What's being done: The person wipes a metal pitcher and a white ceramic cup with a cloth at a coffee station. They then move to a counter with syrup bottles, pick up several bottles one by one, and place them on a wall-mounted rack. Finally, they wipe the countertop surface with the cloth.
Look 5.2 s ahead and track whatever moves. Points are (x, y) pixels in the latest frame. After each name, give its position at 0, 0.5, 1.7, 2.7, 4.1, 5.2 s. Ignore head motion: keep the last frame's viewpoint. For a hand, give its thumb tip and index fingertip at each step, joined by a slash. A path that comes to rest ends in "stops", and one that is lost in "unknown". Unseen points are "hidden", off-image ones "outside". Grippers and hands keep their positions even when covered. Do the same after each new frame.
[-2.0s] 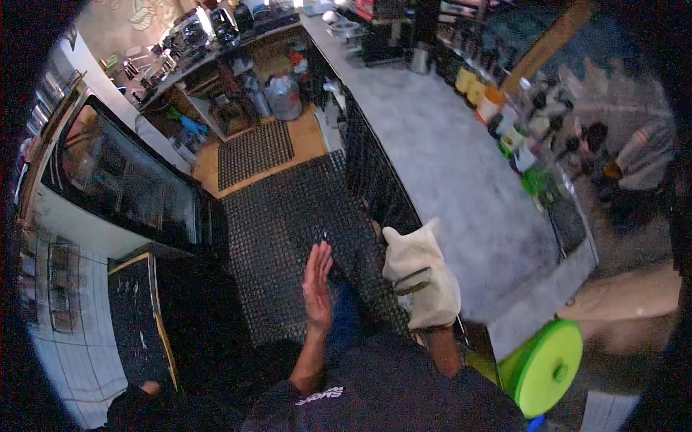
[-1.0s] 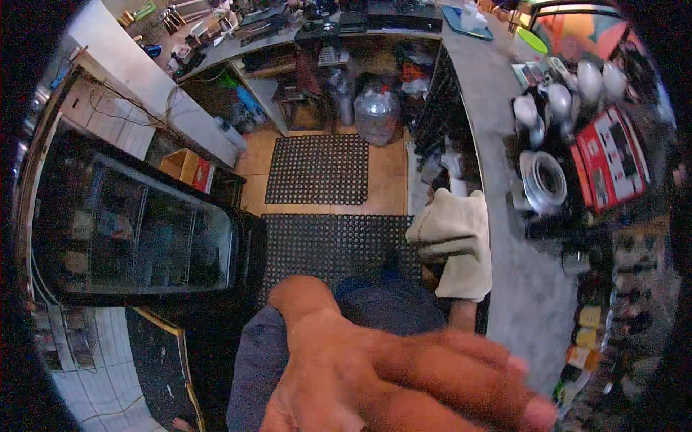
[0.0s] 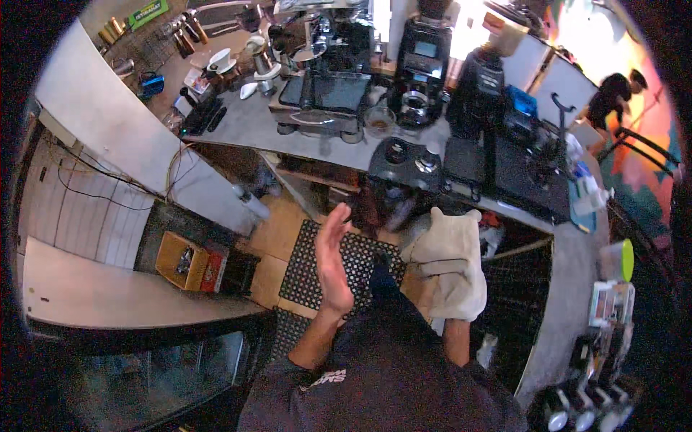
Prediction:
beige cloth: (449, 262) (386, 177) (288, 151) (324, 161) (284, 156) (246, 136)
left hand: (324, 269)/(336, 210) (279, 173)/(282, 156) (199, 158)/(216, 149) (242, 135)/(263, 132) (216, 140)/(235, 133) (276, 95)/(267, 100)
right hand: (439, 247)/(433, 240) (377, 173)/(373, 173) (279, 145)/(284, 144) (325, 147)/(330, 144) (273, 151)/(277, 149) (242, 132)/(246, 134)

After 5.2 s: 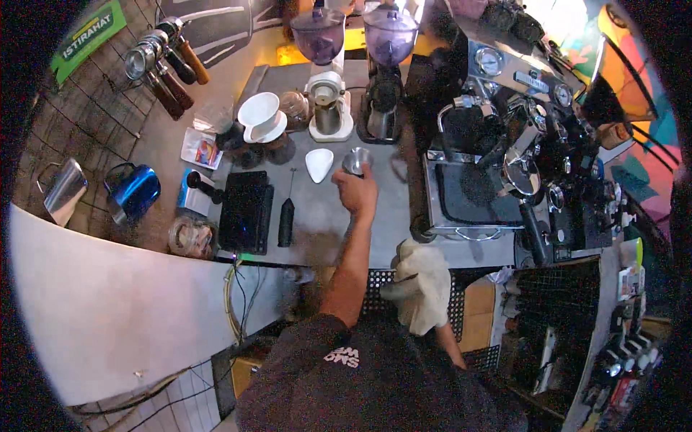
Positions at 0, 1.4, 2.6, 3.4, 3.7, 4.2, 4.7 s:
beige cloth: (422, 285) (417, 240) (414, 218) (412, 212) (407, 222) (401, 235) (408, 238)
small steel pitcher: (356, 163) (419, 237) (396, 218) (427, 230) (387, 219) (393, 202) (405, 207)
left hand: (366, 167)/(346, 172) (402, 231)/(386, 215) (367, 200)/(389, 192) (389, 216)/(393, 203) (342, 203)/(363, 189) (341, 194)/(362, 182) (359, 190)/(382, 185)
right hand: (411, 279)/(410, 275) (394, 237)/(389, 221) (421, 252)/(406, 229) (422, 219)/(411, 203) (436, 205)/(412, 204) (416, 222)/(397, 216) (430, 211)/(410, 204)

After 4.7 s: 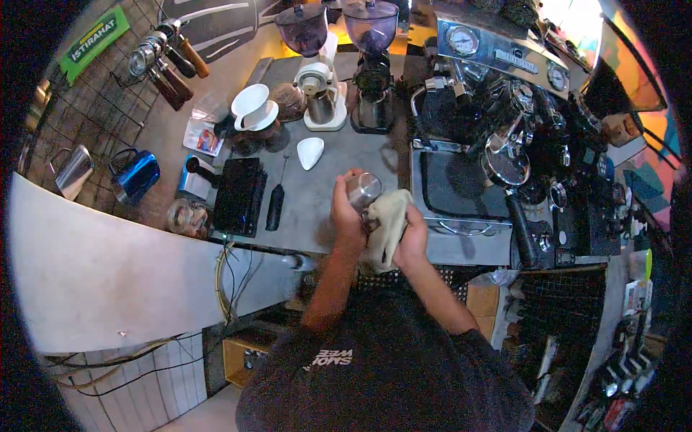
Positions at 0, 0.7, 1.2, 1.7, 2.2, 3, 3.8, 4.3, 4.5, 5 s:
beige cloth: (386, 227) (390, 224) (386, 229) (385, 249) (373, 234) (374, 242) (361, 252) (359, 241) (361, 264) (369, 248)
small steel pitcher: (363, 191) (345, 178) (366, 175) (371, 203) (358, 194) (353, 190) (356, 208) (350, 202) (351, 203) (355, 207)
left hand: (335, 178)/(358, 173) (313, 163)/(343, 153) (342, 188)/(343, 166) (343, 192)/(370, 183) (331, 180)/(350, 175) (331, 177)/(344, 168) (344, 185)/(353, 194) (331, 185)/(346, 189) (335, 191)/(348, 188) (340, 201)/(353, 193)
right hand: (409, 199)/(389, 192) (414, 204)/(403, 193) (395, 182)/(382, 185) (382, 199)/(366, 202) (380, 214)/(380, 213) (382, 223)/(377, 211) (378, 231)/(368, 205) (354, 255)/(348, 222) (356, 249)/(346, 220) (373, 231)/(356, 210)

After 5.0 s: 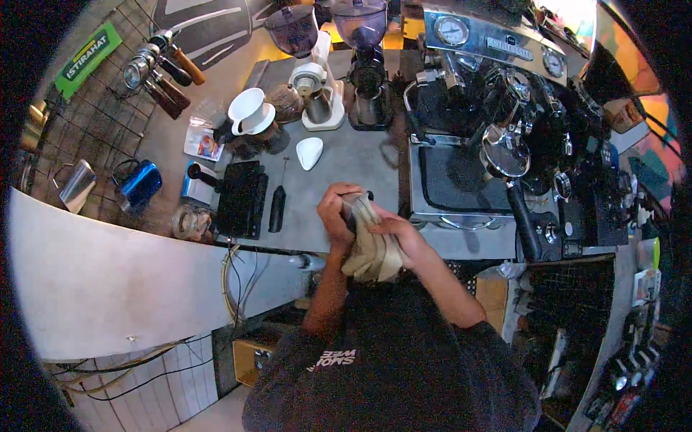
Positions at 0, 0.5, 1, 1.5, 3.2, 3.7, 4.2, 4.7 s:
beige cloth: (371, 246) (360, 250) (375, 235) (373, 241) (366, 240) (355, 240) (355, 248) (367, 250)
small steel pitcher: (355, 205) (361, 202) (349, 193) (357, 191) (379, 154) stops
white ceramic dosing cup: (309, 152) (309, 152) (309, 152) (309, 152) (341, 176) (337, 187) (343, 192) (347, 193)
left hand: (340, 200)/(354, 191) (349, 188)/(361, 192) (325, 178)/(341, 179) (346, 188)/(344, 194) (355, 181)/(331, 159) (323, 178)/(343, 174) (322, 178)/(352, 175) (328, 177)/(365, 173)
right hand: (375, 229)/(357, 208) (366, 237)/(359, 211) (370, 216)/(372, 197) (373, 209)/(383, 192) (377, 224)/(376, 219) (350, 215)/(347, 199) (353, 222)/(344, 202) (366, 208)/(358, 190)

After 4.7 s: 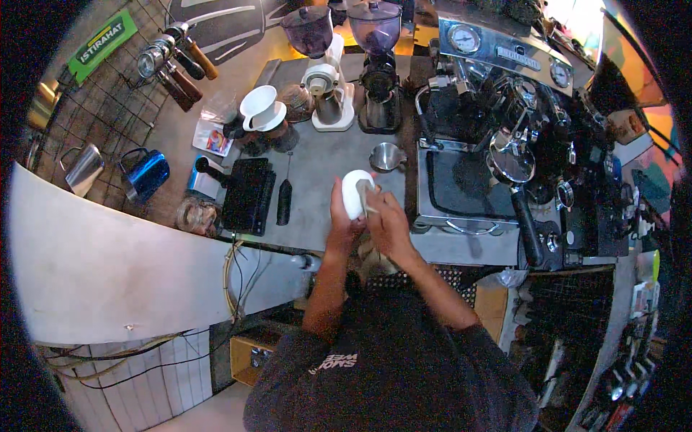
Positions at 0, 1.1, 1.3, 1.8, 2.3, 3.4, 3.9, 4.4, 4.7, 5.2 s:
beige cloth: (372, 251) (379, 237) (375, 244) (376, 247) (380, 242) (376, 261) (375, 228) (370, 249) (367, 231) (370, 236)
white ceramic dosing cup: (356, 192) (362, 193) (361, 192) (369, 189) (368, 187) (357, 197) (356, 189) (348, 181) (330, 159) (326, 152)
left hand: (336, 177)/(372, 175) (340, 187)/(362, 175) (342, 180)/(363, 171) (354, 173)/(358, 171) (367, 181)/(370, 174) (343, 179)/(371, 180) (339, 176)/(363, 172) (337, 174)/(336, 176) (320, 153)/(315, 153) (317, 148)/(311, 144)
right hand: (372, 209)/(366, 191) (384, 198)/(382, 181) (376, 200)/(377, 183) (381, 187)/(380, 187) (382, 181)/(376, 189) (357, 214)/(363, 203) (378, 189)/(365, 194) (363, 197)/(368, 180) (364, 201)/(371, 182) (368, 210)/(376, 196)

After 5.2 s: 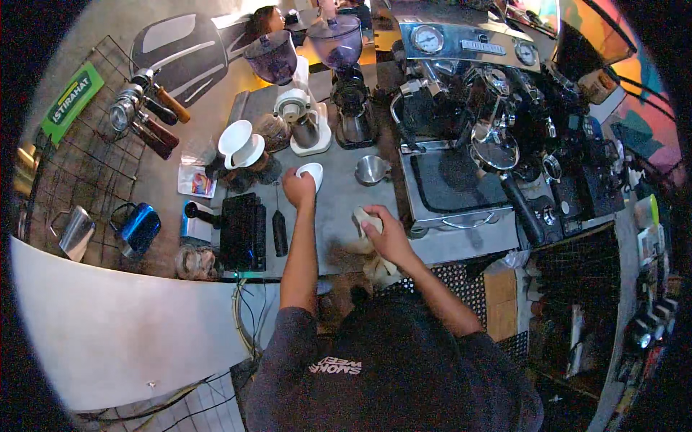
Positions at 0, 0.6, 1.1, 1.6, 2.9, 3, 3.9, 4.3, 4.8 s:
beige cloth: (371, 251) (367, 253) (368, 255) (382, 241) (586, 362) (588, 363) (589, 424) outside (600, 413)
small steel pitcher: (371, 171) (372, 168) (341, 172) (339, 171) hidden hidden hidden hidden hidden
left hand: (302, 173)/(295, 170) (366, 183)/(366, 175) (354, 184)/(351, 176) (367, 227)/(358, 204) (603, 333)/(607, 316) (610, 336)/(613, 322) (600, 422)/(593, 425) (592, 429)/(594, 424) (600, 412)/(608, 405)
right hand: (364, 225)/(369, 210) (362, 236)/(363, 220) (363, 229)/(364, 213) (384, 226)/(389, 210) (592, 368)/(593, 360) (596, 371)/(596, 364) (588, 431)/(588, 426) unknown

